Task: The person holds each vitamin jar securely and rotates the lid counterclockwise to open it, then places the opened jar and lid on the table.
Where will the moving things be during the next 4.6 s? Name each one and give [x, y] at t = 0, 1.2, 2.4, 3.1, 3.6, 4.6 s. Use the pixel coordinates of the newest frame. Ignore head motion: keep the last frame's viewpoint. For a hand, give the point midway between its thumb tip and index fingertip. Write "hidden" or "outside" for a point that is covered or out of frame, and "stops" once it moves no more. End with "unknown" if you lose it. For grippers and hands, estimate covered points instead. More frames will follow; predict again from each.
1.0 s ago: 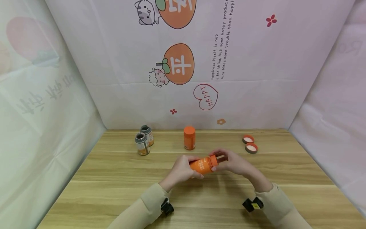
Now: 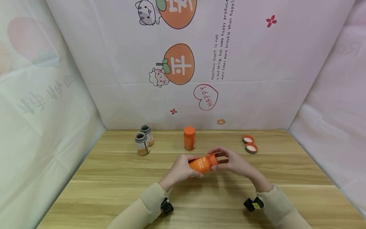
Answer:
orange vitamin jar with foil seal: [200, 166] [201, 165] [200, 164] [200, 163] [197, 160] [188, 156]
orange jar lid: [213, 161] [214, 162] [215, 158] [216, 157] [217, 153] [225, 154]
left hand: [207, 167] [207, 167] [206, 166] [206, 165] [203, 161] [194, 158]
right hand: [214, 160] [215, 159] [215, 159] [216, 156] [219, 151] [228, 152]

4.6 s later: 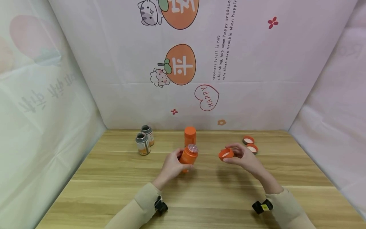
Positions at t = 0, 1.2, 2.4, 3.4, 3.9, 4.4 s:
orange vitamin jar with foil seal: [189, 156] [175, 155] [161, 152] [150, 152] [147, 153] [143, 155]
orange jar lid: [226, 155] [236, 157] [248, 155] [254, 158] stops
left hand: [194, 158] [180, 155] [167, 153] [156, 153] [152, 153] [148, 154]
right hand: [229, 153] [236, 155] [248, 154] [256, 159] [259, 159] [259, 159]

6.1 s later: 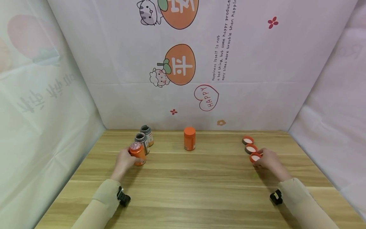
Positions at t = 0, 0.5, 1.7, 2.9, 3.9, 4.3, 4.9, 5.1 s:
left hand: [142, 155] [142, 155] [140, 157] [148, 164] [167, 159] [173, 155] [180, 150] [181, 149]
right hand: [260, 160] [260, 159] [264, 161] [266, 166] [246, 165] [241, 163] [235, 158] [234, 156]

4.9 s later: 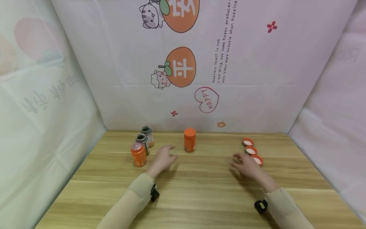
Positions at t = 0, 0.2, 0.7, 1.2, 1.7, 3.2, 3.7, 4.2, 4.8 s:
orange vitamin jar: [190, 142] [190, 142] [190, 142] [190, 142] [190, 143] [189, 148] [189, 152] [190, 155] [192, 159]
orange jar lid: [190, 133] [190, 133] [190, 133] [190, 133] [190, 133] [191, 137] [192, 141] [196, 145] [199, 150]
left hand: [180, 151] [181, 150] [185, 146] [189, 143] [193, 144] [194, 148] [194, 153] [194, 157] [195, 162]
right hand: [235, 159] [233, 157] [230, 155] [227, 154] [227, 154] [224, 156] [221, 157] [217, 156] [213, 155]

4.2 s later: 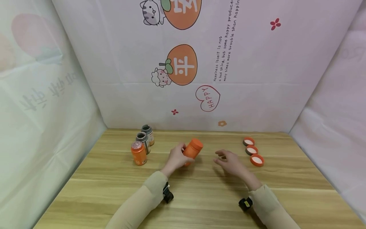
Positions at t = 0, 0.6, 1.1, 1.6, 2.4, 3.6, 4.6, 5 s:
orange vitamin jar: [190, 154] [192, 159] [194, 163] [197, 167] stops
orange jar lid: [197, 144] [200, 150] [203, 156] [207, 161] [209, 164] [209, 163] stops
left hand: [194, 156] [196, 161] [197, 167] [200, 171] [201, 173] [204, 172] stops
right hand: [218, 155] [214, 154] [209, 153] [205, 157] [207, 159] stops

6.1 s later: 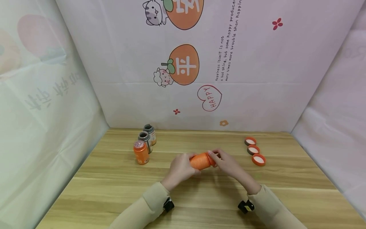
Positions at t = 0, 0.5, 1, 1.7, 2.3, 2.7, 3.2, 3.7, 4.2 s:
right hand: [212, 152] [212, 153] [212, 154] [212, 158] [214, 162] [214, 161] [212, 152] stops

